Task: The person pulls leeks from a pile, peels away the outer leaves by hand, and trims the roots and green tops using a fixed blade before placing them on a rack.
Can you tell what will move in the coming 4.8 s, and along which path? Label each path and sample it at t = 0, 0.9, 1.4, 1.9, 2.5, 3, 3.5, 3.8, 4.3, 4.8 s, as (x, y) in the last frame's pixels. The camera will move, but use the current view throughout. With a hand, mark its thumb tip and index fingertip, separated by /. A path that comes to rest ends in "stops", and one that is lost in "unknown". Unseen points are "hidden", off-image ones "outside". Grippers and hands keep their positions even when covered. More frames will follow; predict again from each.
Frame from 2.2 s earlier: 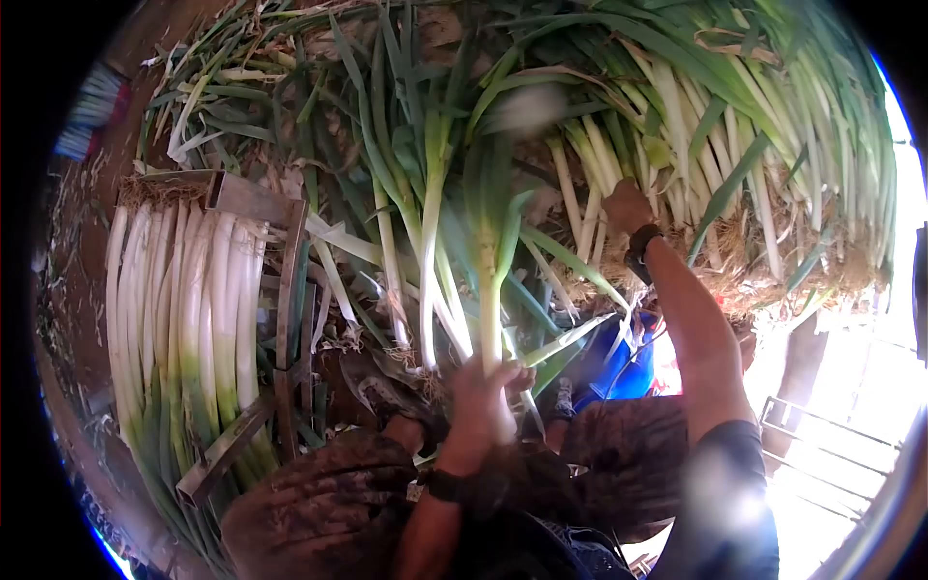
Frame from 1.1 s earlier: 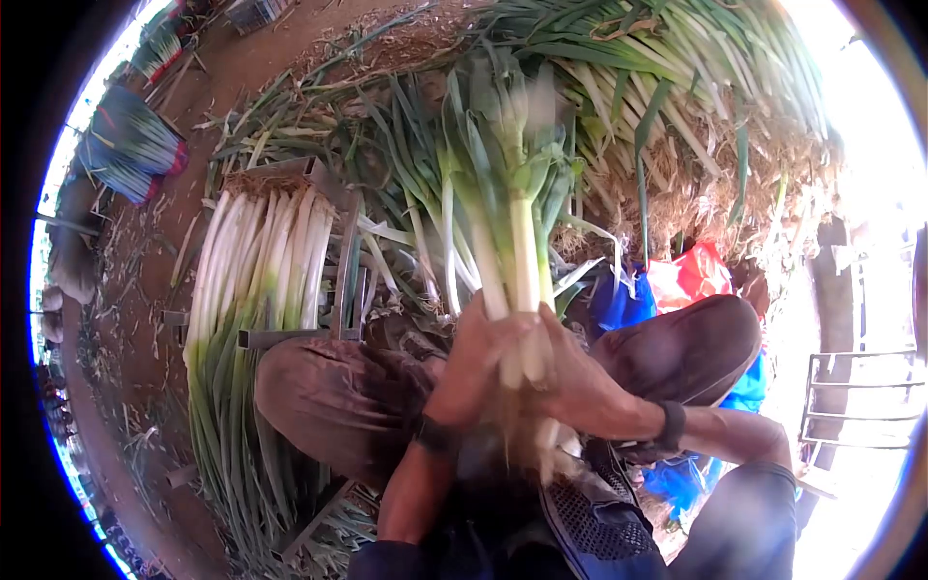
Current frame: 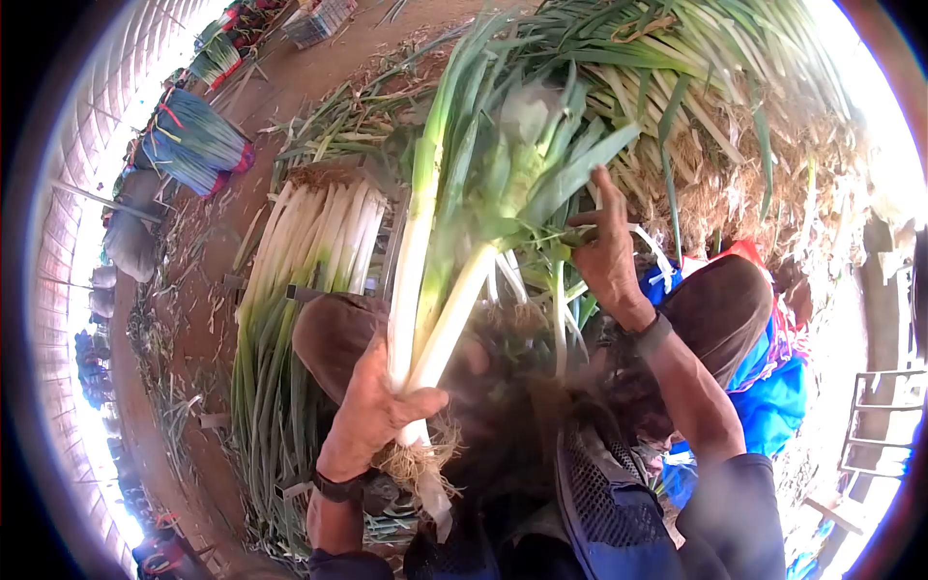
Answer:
bunch of leeks: (447, 275) (461, 331) (413, 349) (382, 306) (387, 313) (391, 320) (435, 356) (394, 264) (431, 178) (467, 208)
left hand: (453, 394)/(425, 325) (443, 468)/(425, 393) (391, 471)/(382, 421) (343, 382)/(385, 368) (342, 408)/(394, 386) (350, 411)/(400, 389) (421, 424)/(433, 406) (247, 301)/(285, 247) (449, 211)/(460, 191) (444, 206)/(454, 184)
right hand: (567, 229)/(601, 167) (662, 74)/(649, 81) (806, 65)/(805, 61) (579, 351)/(574, 322) (506, 310)/(512, 299) (478, 313)/(484, 310) (434, 385)/(379, 373) (383, 339)/(345, 220) (416, 113)/(387, 83) (433, 136)/(411, 97)

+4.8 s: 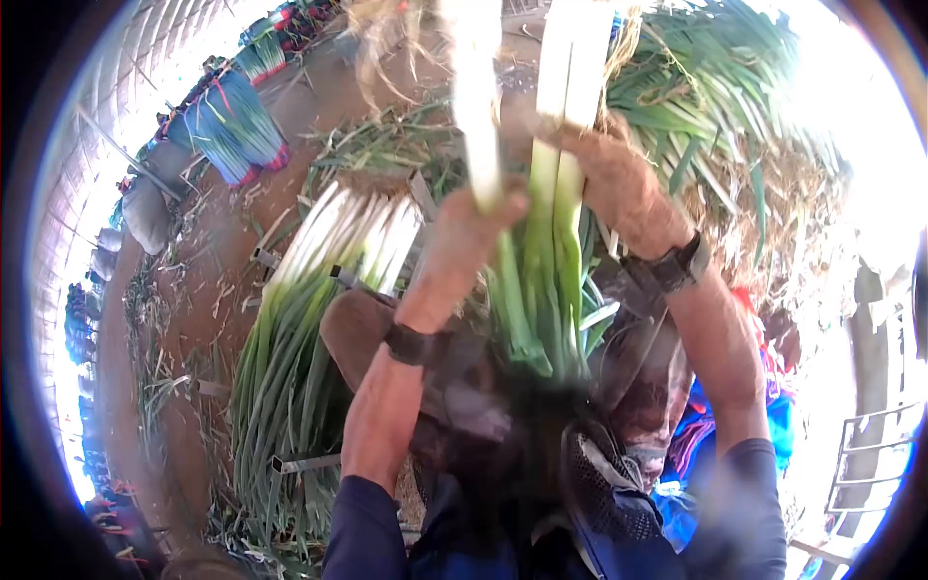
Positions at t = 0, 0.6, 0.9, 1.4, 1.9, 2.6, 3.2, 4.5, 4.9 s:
bunch of leeks: (539, 203) (541, 179) (541, 140) (147, 251) (152, 364) (329, 240) (356, 210) hidden hidden
bunch of leeks: (572, 315) (572, 315) (572, 315) (572, 315) (572, 315) (572, 315) (526, 271) (524, 259) (522, 258)
left hand: (528, 195)/(525, 189) (599, 238)/(539, 153) (599, 203)/(493, 138) (203, 62)/(161, 11) (153, 414)/(130, 386) (335, 255)/(320, 225) (356, 222)/(347, 204) (558, 295)/(555, 298) (554, 289)/(552, 292)
right hand: (536, 143)/(517, 116) (527, 124)/(497, 105) (535, 103)/(494, 83) outside (496, 185)/(489, 185) (589, 287)/(591, 294) (516, 275)/(523, 275) (632, 234)/(636, 208) (604, 213)/(610, 210)

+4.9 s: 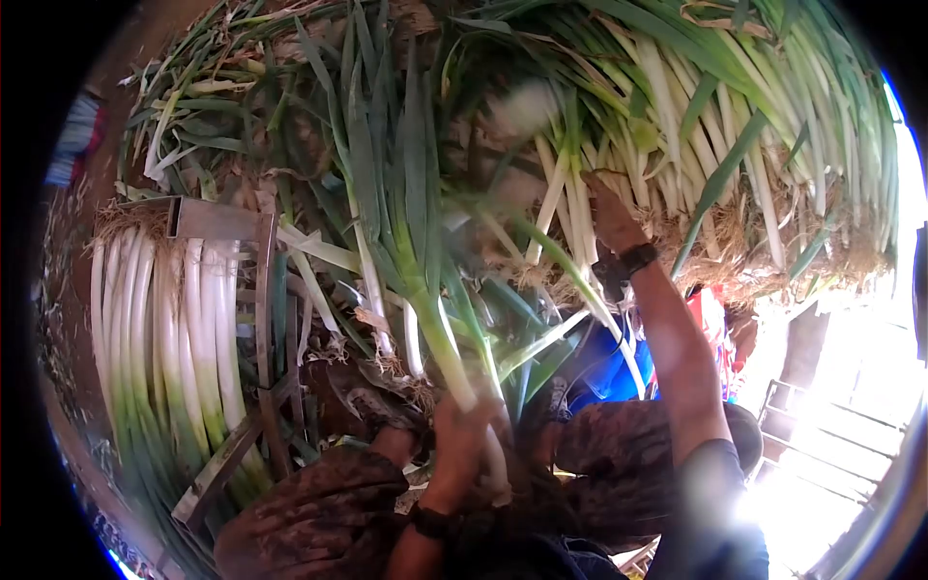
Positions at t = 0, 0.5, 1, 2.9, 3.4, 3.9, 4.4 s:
bunch of leeks: (432, 319) (425, 331) (463, 408) (404, 482) (430, 369) (478, 436) (609, 547)
left hand: (498, 399)/(491, 381) (487, 406)/(482, 390) (464, 488)/(476, 467) (481, 517)/(454, 473) (463, 434)/(450, 406) (523, 486)/(507, 438) (609, 577)/(599, 539)
right hand: (578, 191)/(581, 171) (542, 191)/(537, 195) (492, 429)/(482, 430) (519, 403)/(502, 383) (515, 376)/(510, 367) (522, 429)/(492, 405) (610, 519)/(640, 552)

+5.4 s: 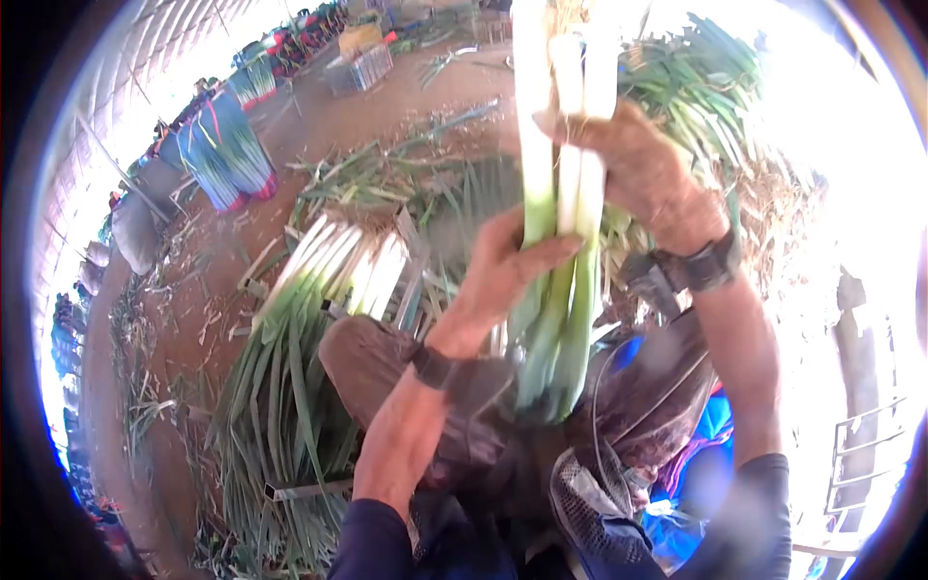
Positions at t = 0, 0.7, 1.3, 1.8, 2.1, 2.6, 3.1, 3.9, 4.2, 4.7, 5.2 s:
bunch of leeks: (563, 210) (571, 247) (589, 242) (493, 34) (87, 294) (238, 356) (326, 299) (330, 291) stops
bunch of leeks: hidden hidden hidden hidden hidden hidden hidden hidden hidden (674, 145) (703, 152)
left hand: (578, 241)/(577, 212) (522, 219)/(524, 209) (611, 315)/(532, 236) (419, 179)/(390, 83) (77, 309)/(52, 257) (227, 402)/(214, 360) (321, 316)/(308, 299) (324, 325)/(308, 291) (327, 324)/(312, 289) (323, 329)/(304, 297) (310, 343)/(298, 303)
right hand: (553, 146)/(539, 113) (613, 149)/(573, 148) (600, 186)/(554, 151) outside (252, 341)/(228, 313) (255, 452)/(245, 432) (388, 263)/(367, 263) (345, 277)/(346, 257) (501, 256)/(496, 250) (682, 183)/(679, 174) (715, 181)/(718, 158)

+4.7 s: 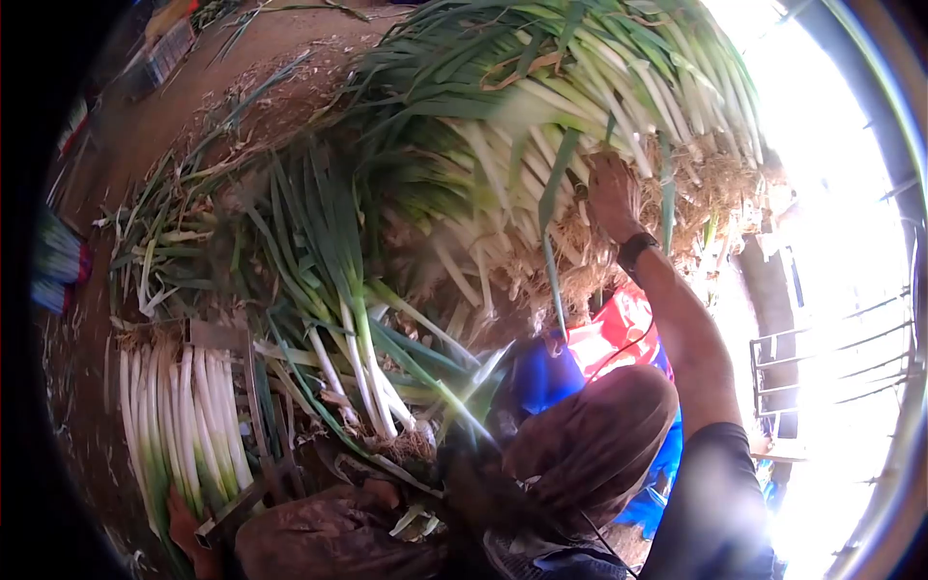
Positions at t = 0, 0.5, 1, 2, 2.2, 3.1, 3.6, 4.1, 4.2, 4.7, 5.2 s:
bunch of leeks: (587, 109) (623, 112) (602, 110) (488, 227) (427, 322) outside (463, 556) (307, 522) outside outside outside
left hand: (206, 503)/(166, 478) (203, 510)/(166, 481) (203, 505)/(163, 482) (203, 504)/(169, 482) (201, 506)/(169, 482) (471, 534)/(499, 519) (446, 556)/(473, 545) (357, 577)/(339, 511) outside outside outside
right hand: (598, 169)/(592, 154) (639, 155)/(645, 122) (616, 142)/(613, 110) (477, 233)/(493, 195) (419, 333)/(415, 333) outside (895, 405)/(869, 317) (761, 442)/(762, 380) (734, 555)/(726, 487) outside outside

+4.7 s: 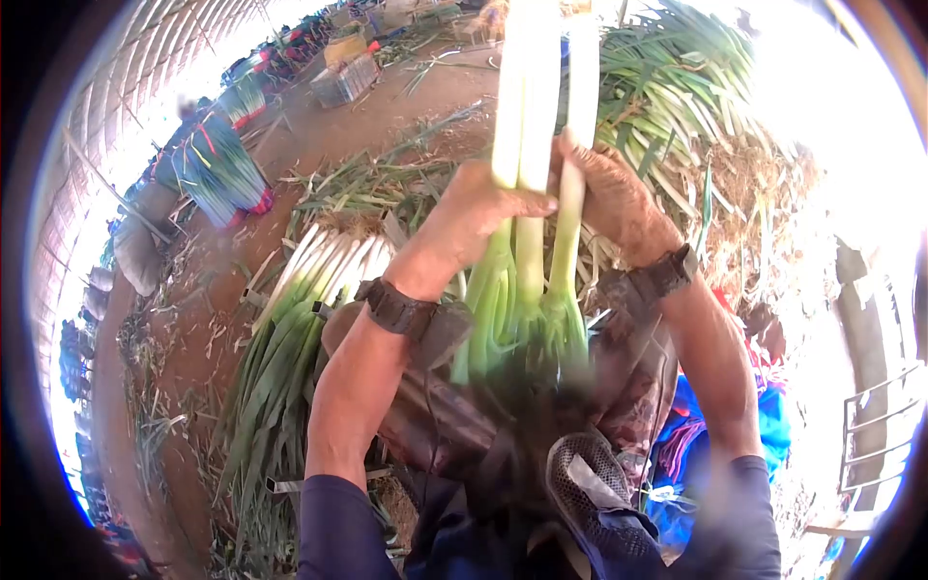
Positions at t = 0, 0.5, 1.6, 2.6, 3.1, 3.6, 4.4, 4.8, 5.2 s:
bunch of leeks: (534, 203) (537, 208) (579, 214) (583, 224) (590, 190) (104, 423) (235, 417) (278, 355) (297, 340)
left hand: (550, 199)/(556, 177) (514, 194)/(527, 169) (589, 231)/(588, 212) (610, 263)/(611, 246) (605, 198)/(597, 175) unknown
right hand: (570, 131)/(539, 141) (573, 122)/(547, 115) (644, 46)/(616, 45) (584, 73)/(566, 79) (763, 21)/outside (213, 282)/(210, 223) (280, 408)/(285, 413) (286, 405)/(290, 411) (292, 397)/(289, 405)

